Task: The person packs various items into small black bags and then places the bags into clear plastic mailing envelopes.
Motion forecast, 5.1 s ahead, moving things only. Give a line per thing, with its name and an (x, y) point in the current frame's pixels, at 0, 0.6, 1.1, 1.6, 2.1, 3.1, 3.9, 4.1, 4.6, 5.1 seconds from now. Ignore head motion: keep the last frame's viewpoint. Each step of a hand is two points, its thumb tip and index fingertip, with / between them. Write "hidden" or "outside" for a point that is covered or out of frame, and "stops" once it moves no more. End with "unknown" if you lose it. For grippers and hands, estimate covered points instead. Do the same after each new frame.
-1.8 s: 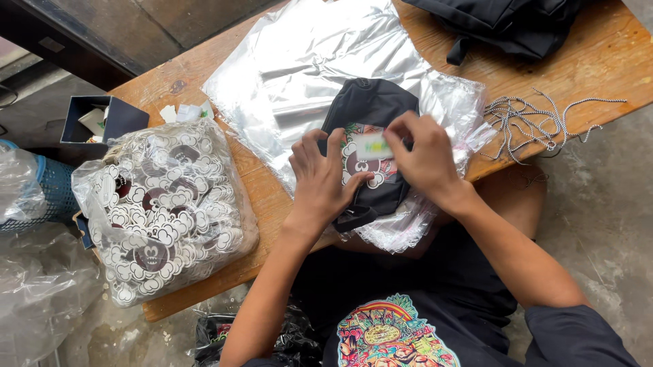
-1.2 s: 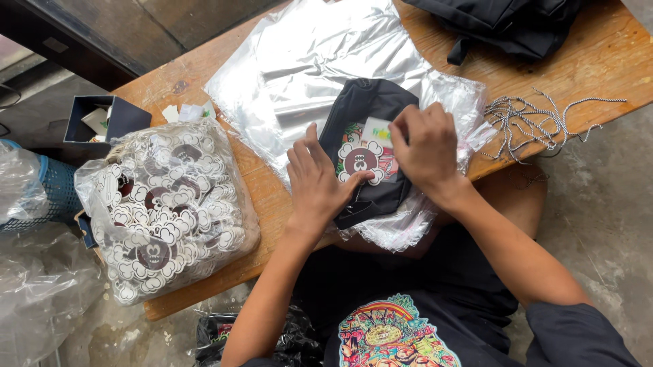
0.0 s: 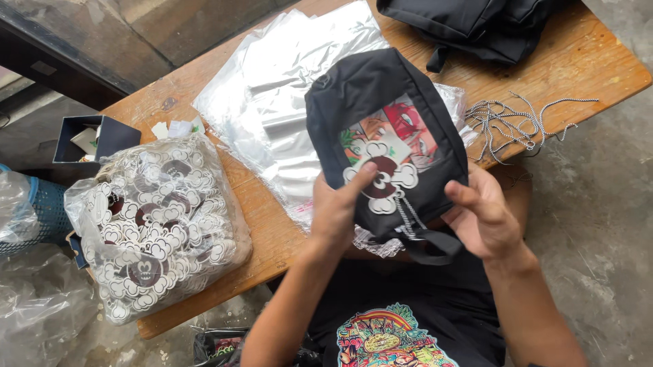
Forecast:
black pouch with colorful anime print: (386, 148) (485, 179) (455, 209) (457, 199) (406, 167) (371, 119) (346, 89) (337, 98) (346, 102) (343, 104)
small white and green sticker: (386, 149) (487, 181) (455, 203) (462, 193) (399, 155) hidden hidden hidden hidden hidden
skull and crossbones hang tag: (381, 177) (492, 207) (468, 226) (485, 217) (402, 180) (364, 132) (337, 98) (332, 107) stops
clear plastic mailing envelope: (306, 112) (306, 112) (332, 118) (336, 105) (341, 113) (332, 111) (333, 114) (329, 115) (337, 114) (337, 113)
left hand: (380, 159)/(368, 157) (364, 193)/(364, 190) (335, 174)/(327, 172) (366, 155)/(353, 162) (341, 188)/(351, 159) (301, 192)/(303, 169) (303, 181)/(295, 165) (324, 187)/(310, 176) (316, 188)/(310, 180) (290, 192)/(294, 183)
right hand: (436, 179)/(431, 156) (495, 203)/(505, 164) (468, 221)/(474, 192) (478, 209)/(472, 177) (399, 170)/(415, 152) (376, 129)/(384, 134) (337, 109)/(337, 114) (350, 108)/(350, 111) (359, 115)/(357, 126) (345, 132)/(349, 134)

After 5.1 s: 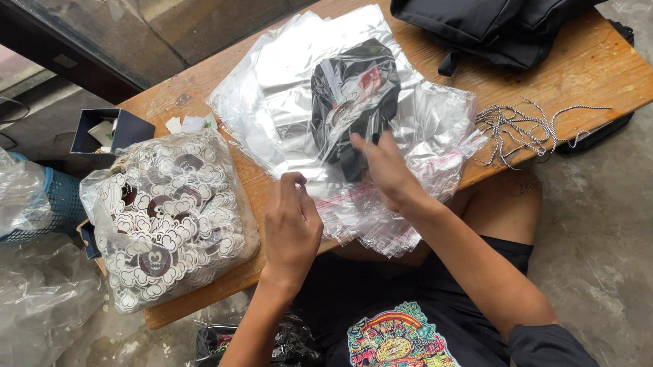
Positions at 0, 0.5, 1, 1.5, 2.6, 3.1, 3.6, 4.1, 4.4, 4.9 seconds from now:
black pouch with colorful anime print: (354, 105) (368, 97) (367, 109) (367, 109) (367, 109) (367, 109) (367, 109) (367, 109) (367, 109) (361, 113)
skull and crossbones hang tag: (347, 109) (354, 101) (354, 119) (354, 119) (354, 119) (354, 119) (354, 119) (354, 119) (354, 119) (342, 125)
clear plastic mailing envelope: (349, 112) (354, 111) (354, 113) (362, 119) (361, 123) (361, 114) (356, 104) (350, 105) (351, 104) (353, 110)
left hand: (298, 190)/(302, 181) (293, 187)/(296, 177) (295, 192)/(296, 183) (315, 231)/(304, 201) (323, 222)/(345, 197) (295, 180)/(306, 178) (285, 153)/(291, 151) (297, 156)/(293, 157) (291, 154)/(280, 145) (352, 193)/(365, 140)
right hand: (354, 133)/(358, 136) (393, 143)/(373, 131) (386, 163)/(421, 119) (456, 189)/(454, 169) (435, 187)/(405, 171) (425, 170)/(420, 157) (427, 112)/(425, 140) (414, 118)/(431, 130) (419, 104)/(429, 100) (360, 161)/(365, 121)

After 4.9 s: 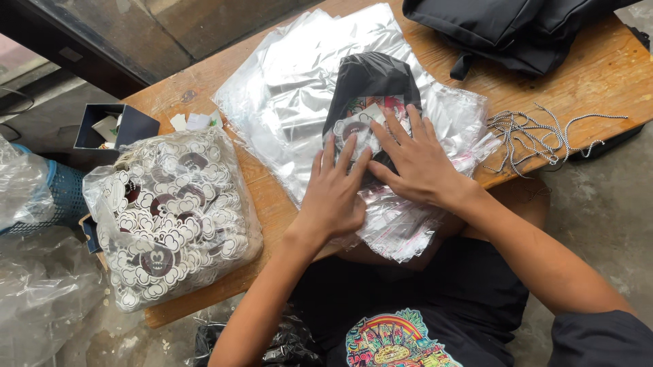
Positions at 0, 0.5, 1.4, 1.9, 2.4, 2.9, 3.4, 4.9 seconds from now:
black pouch with colorful anime print: (372, 117) (376, 119) (385, 127) outside outside outside hidden hidden
small white and green sticker: (373, 113) (375, 113) (377, 113) (170, 335) outside hidden hidden hidden
skull and crossbones hang tag: (354, 131) (363, 139) (371, 141) outside outside outside hidden hidden
clear plastic mailing envelope: (362, 112) (365, 111) (387, 138) (232, 327) outside outside hidden hidden
left hand: (358, 197)/(373, 144) (354, 188)/(372, 139) (374, 181)/(350, 126) outside/(130, 344) outside outside outside outside
right hand: (367, 165)/(373, 123) (396, 147)/(388, 106) (402, 132)/(410, 133) (265, 270)/(261, 256) outside outside outside/(236, 348) (502, 18)/(522, 14)

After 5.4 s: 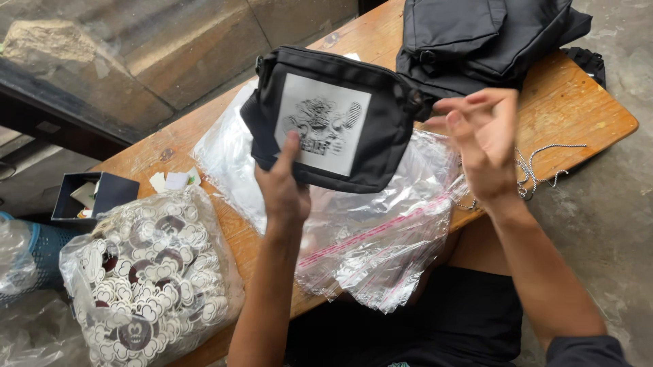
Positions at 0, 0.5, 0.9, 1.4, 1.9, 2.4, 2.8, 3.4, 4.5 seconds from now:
black pouch with white Gear 5 print: (332, 120) (360, 248) (361, 261) (371, 291) (389, 300) (386, 297) (380, 275) (343, 195) (323, 166)
left hand: (299, 131)/(287, 125) (321, 245)/(307, 214) (299, 244)/(304, 241) (316, 259)/(322, 273) (354, 266)/(354, 281) (340, 264)/(339, 274) (306, 251)/(307, 263) (274, 202)/(275, 209) (271, 198)/(258, 186)
right hand: (445, 123)/(457, 107) (404, 197)/(411, 211) (418, 223)/(420, 221) (390, 236)/(395, 242) (368, 263)/(372, 235) (447, 171)/(434, 189) (412, 246)/(413, 229) (410, 156)/(408, 141) (396, 135)/(395, 144)

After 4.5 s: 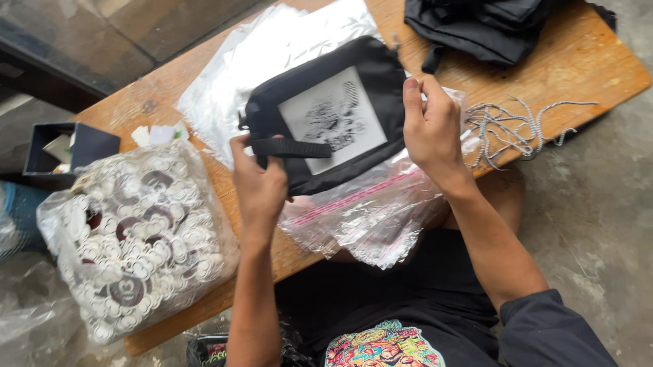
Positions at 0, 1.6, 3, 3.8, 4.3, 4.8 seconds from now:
black pouch with white Gear 5 print: (329, 117) (312, 132) stops
skull and crossbones hang tag: hidden hidden hidden (251, 100) (277, 104) (272, 107)
black and white braided string: hidden hidden hidden (307, 129) (311, 103) (304, 111)
left hand: (273, 150)/(260, 137) (403, 168)/(388, 110) (113, 285)/(109, 274) (247, 105)/(251, 99) (281, 108)/(278, 110) (272, 108)/(273, 112)
right hand: (411, 81)/(409, 92) (445, 79)/(441, 92) (92, 214)/(94, 221) (301, 92)/(279, 93) (306, 74)/(305, 68) (301, 89)/(297, 85)

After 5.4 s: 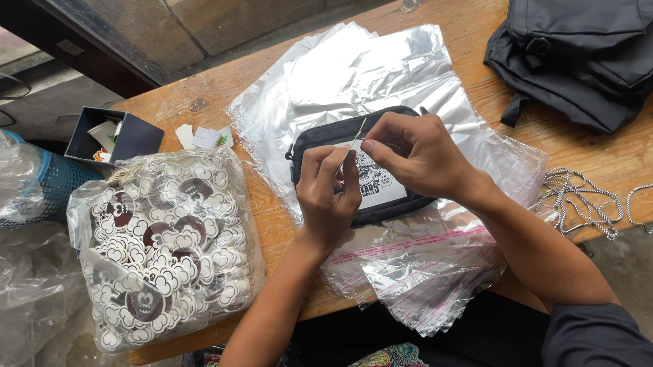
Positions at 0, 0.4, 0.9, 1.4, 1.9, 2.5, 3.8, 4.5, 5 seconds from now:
black pouch with white Gear 5 print: (365, 166) (365, 166) (365, 166) (365, 166) (365, 166) (370, 169) (374, 201) (370, 204) (370, 209)
skull and crossbones hang tag: (353, 146) (357, 148) (362, 152) (363, 149) (381, 164) hidden hidden hidden (332, 244)
black and white braided string: (365, 145) (364, 145) (367, 145) (381, 156) (425, 143) (440, 153) (311, 238) (320, 240) (367, 268)
left hand: (349, 153)/(352, 150) (350, 154)/(356, 146) (350, 157)/(358, 146) (352, 160)/(360, 149) (366, 166)/(375, 164) (314, 211)/(326, 186) (287, 223)/(301, 211) (293, 248)/(297, 246) (277, 267)/(280, 266)
right hand: (369, 141)/(364, 147) (368, 142)/(361, 144) (372, 148)/(359, 139) (382, 127)/(372, 126) (453, 117)/(457, 121) (426, 164)/(430, 157) (313, 240)/(317, 238) (339, 238)/(327, 236) (382, 262)/(352, 245)

